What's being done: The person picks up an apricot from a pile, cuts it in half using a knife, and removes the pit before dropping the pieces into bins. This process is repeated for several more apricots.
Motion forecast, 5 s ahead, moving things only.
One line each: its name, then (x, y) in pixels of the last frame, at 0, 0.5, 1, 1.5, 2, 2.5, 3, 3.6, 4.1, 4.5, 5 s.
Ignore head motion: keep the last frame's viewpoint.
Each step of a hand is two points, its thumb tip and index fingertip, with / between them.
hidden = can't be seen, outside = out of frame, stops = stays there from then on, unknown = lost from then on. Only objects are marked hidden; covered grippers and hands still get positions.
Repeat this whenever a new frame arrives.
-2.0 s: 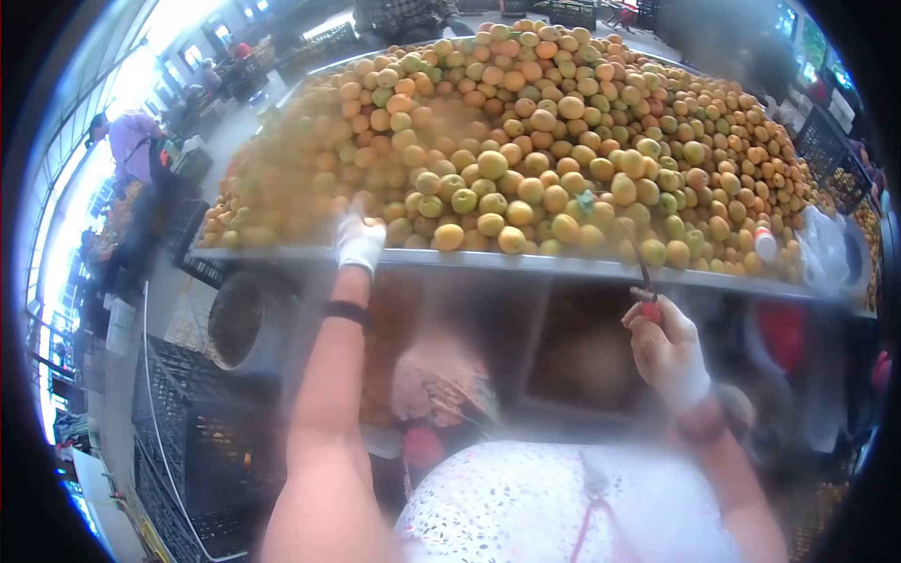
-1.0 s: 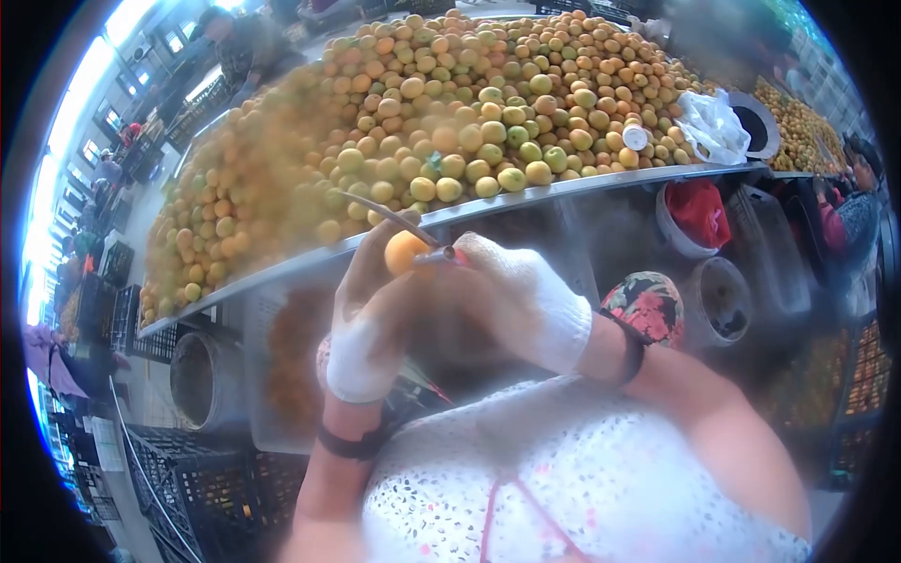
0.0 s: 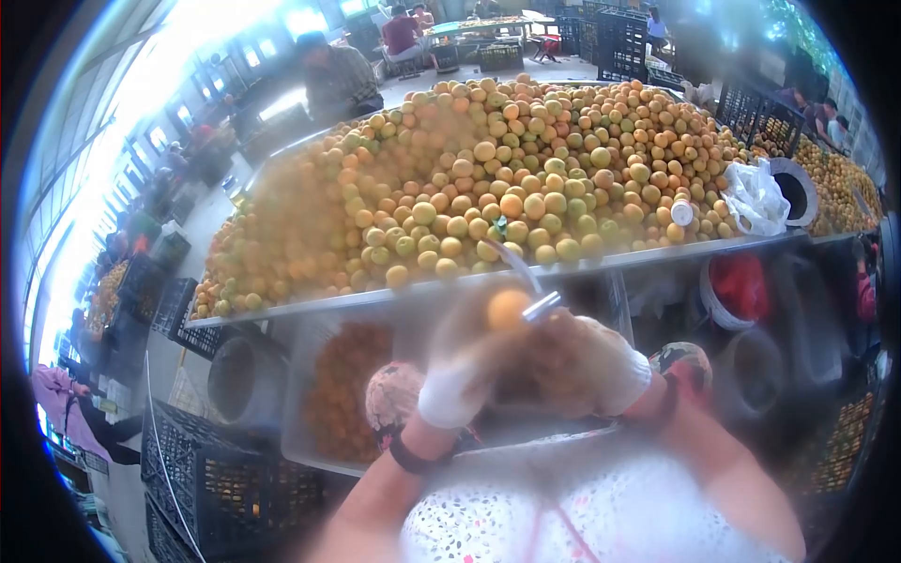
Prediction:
red-handled curved knife: (536, 293) (505, 310) (510, 296) hidden hidden hidden (550, 287) (583, 251) (552, 294) (540, 291) (503, 301)
orange apricot: (508, 310) (476, 295) (483, 286) (488, 299) (495, 289) (459, 294) (514, 346) (523, 325) (518, 334) (520, 336) (516, 341)
left hand: (517, 333)/(516, 283) (473, 316)/(474, 266) (479, 296)/(479, 256) (454, 297)/(499, 293) (475, 299)/(512, 287) (433, 289)/(491, 296) (540, 382)/(522, 292) (471, 306)/(510, 318) (531, 352)/(542, 338) (506, 328)/(526, 333) (500, 319)/(523, 328)
right hand: (556, 315)/(545, 352) (521, 349)/(528, 348) (525, 340)/(526, 331) (536, 349)/(527, 323) (541, 320)/(545, 319) (516, 346)/(521, 343) (541, 316)/(536, 315) (549, 294)/(540, 285) (544, 317)/(540, 309) (531, 323)/(521, 311) (522, 329)/(513, 300)

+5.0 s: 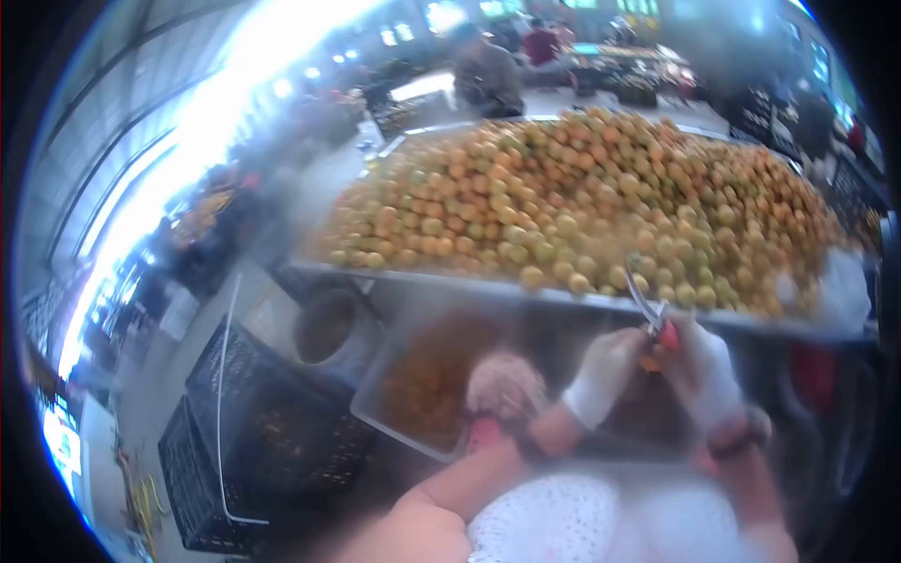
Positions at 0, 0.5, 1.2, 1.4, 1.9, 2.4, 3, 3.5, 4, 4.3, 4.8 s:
red-handled curved knife: (655, 318) (691, 323) (755, 348) (753, 357) (697, 348) (701, 332) (648, 316) (640, 330) (642, 320) (638, 320) (612, 305)
orange apricot: (652, 356) (660, 353) (626, 343) (624, 344) (635, 347) (635, 319) (601, 323) (579, 306) hidden hidden hidden
left hand: (643, 334)/(656, 348) (646, 359)/(666, 316) (635, 359)/(635, 311) (635, 367)/(636, 317) (651, 357)/(655, 313) (646, 320)/(655, 308) (610, 312)/(614, 311) (574, 289)/(584, 294) (490, 286)/(493, 278) (394, 250)/(387, 240) (389, 212)/(384, 207)
right hand: (662, 346)/(663, 319) (672, 335)/(668, 333) (698, 314)/(687, 339) (690, 327)/(678, 361) (710, 303)/(697, 336) (693, 299)/(684, 318) (623, 303)/(617, 301) (616, 324)/(621, 320) (613, 320)/(616, 312) (612, 319)/(614, 313) (580, 354)/(593, 346)

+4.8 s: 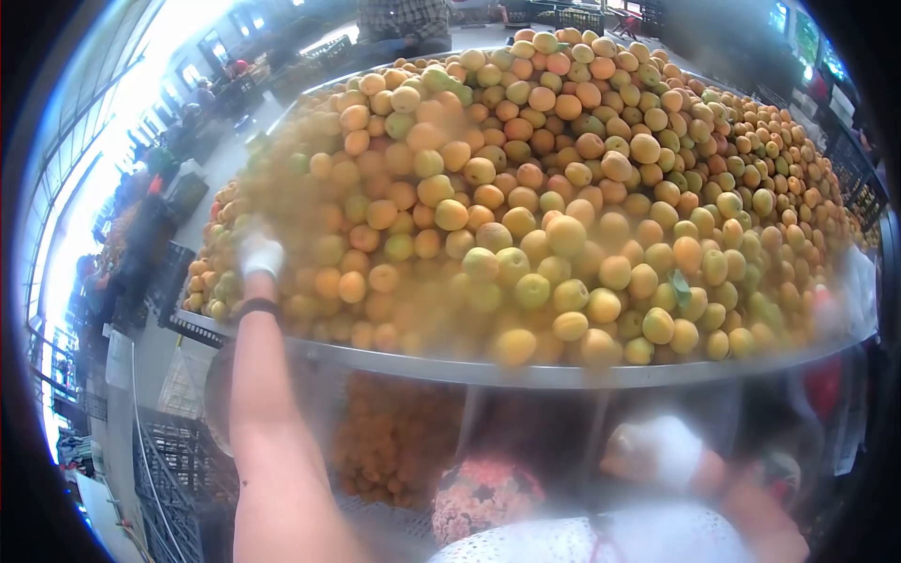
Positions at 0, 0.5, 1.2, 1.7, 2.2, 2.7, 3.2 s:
red-handled curved knife: (684, 442) (646, 422) outside outside outside outside outside
orange apricot: hidden (398, 351) outside outside outside outside hidden
left hand: (266, 228)/(258, 220) (365, 341)/(394, 305) outside/(715, 557) outside/(725, 558) outside/(743, 544) unknown
right hand: (608, 471)/(626, 455) (635, 467)/(633, 459) outside outside outside outside outside

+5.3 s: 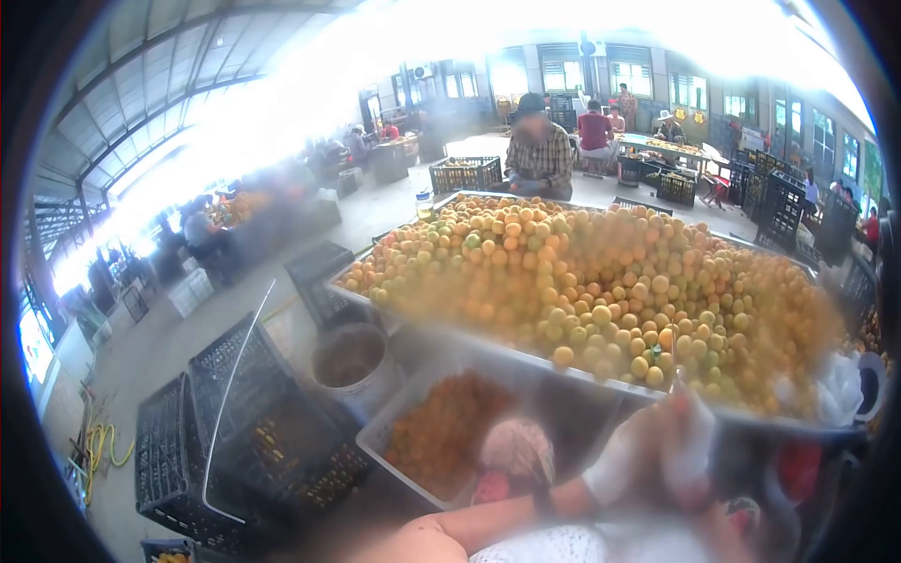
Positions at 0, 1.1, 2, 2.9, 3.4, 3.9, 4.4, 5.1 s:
red-handled curved knife: (677, 387) (689, 379) (718, 390) (754, 426) (734, 426) (728, 427) (698, 427) (656, 426)
orange apricot: hidden (663, 415) (671, 418) (660, 428) (671, 426) (680, 425) hidden hidden
left hand: (658, 411)/(680, 413) (661, 428)/(660, 417) (674, 415)/(679, 402) (660, 445)/(673, 410) (664, 428)/(686, 405) (686, 422)/(691, 414) (649, 441)/(655, 430) (471, 317)/(464, 297)
right hand: (666, 407)/(669, 409) (679, 399)/(676, 399) (705, 403)/(709, 403) (716, 408)/(703, 431) (716, 404)/(705, 415) (730, 405)/(723, 411) (679, 428)/(677, 430) (635, 427)/(639, 428)

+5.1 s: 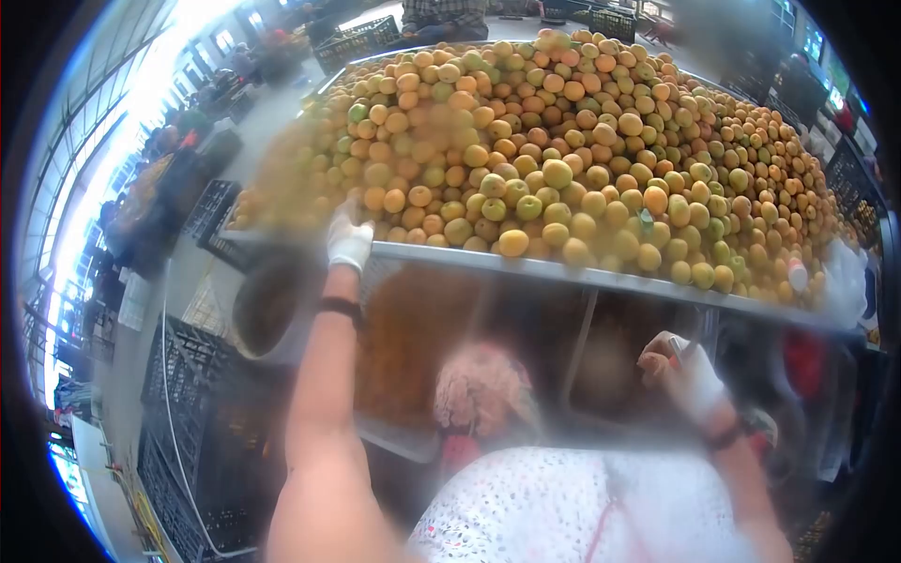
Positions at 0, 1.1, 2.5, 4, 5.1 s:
red-handled curved knife: (673, 359) (663, 349) (696, 386) (681, 332) (747, 371)
yellow-orange apricot: hidden (610, 354) (648, 394) (693, 367) (719, 403)
left hand: (371, 219)/(354, 194) (607, 397)/(620, 311) (640, 438)/(676, 358) (663, 357)/(697, 353) (724, 445)/(723, 360)
right hand: (643, 362)/(647, 359) (665, 386)/(658, 378) (696, 416)/(674, 441) (672, 398)/(674, 372) (748, 402)/(740, 383)

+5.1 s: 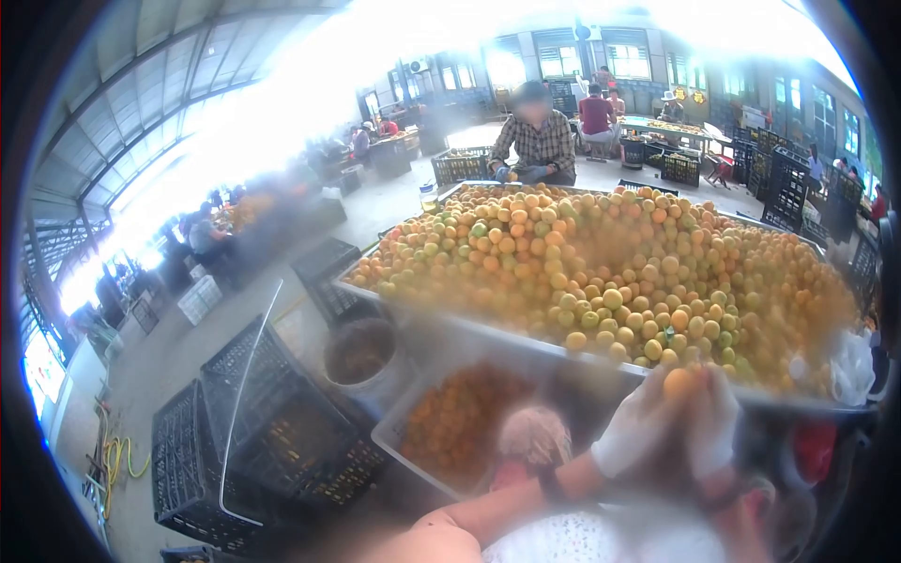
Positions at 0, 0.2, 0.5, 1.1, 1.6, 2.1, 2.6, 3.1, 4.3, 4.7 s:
red-handled curved knife: (698, 371) (705, 371) (701, 358) (729, 364) (720, 368) (711, 373) (701, 378) (696, 375) (736, 419) (732, 422)
yellow-orange apricot: (680, 383) (682, 395) (678, 391) (680, 405) (671, 405) (666, 406) (679, 401) (669, 406) (660, 402) (663, 411)
left hand: (684, 400)/(678, 359) (691, 413)/(689, 363) (677, 389)/(687, 369) (652, 393)/(675, 399) (677, 420)/(675, 413) (666, 400)/(677, 409) (684, 405)/(696, 394) (668, 414)/(673, 383) (664, 420)/(665, 391) (678, 423)/(685, 395)
right hand: (698, 382)/(694, 377) (699, 379)/(694, 379) (691, 375)/(689, 383) (708, 378)/(707, 378) (686, 384)/(681, 392) (681, 385)/(675, 391) (689, 398)/(688, 394) (685, 400)/(688, 393) (711, 397)/(690, 400) (711, 395)/(698, 425)

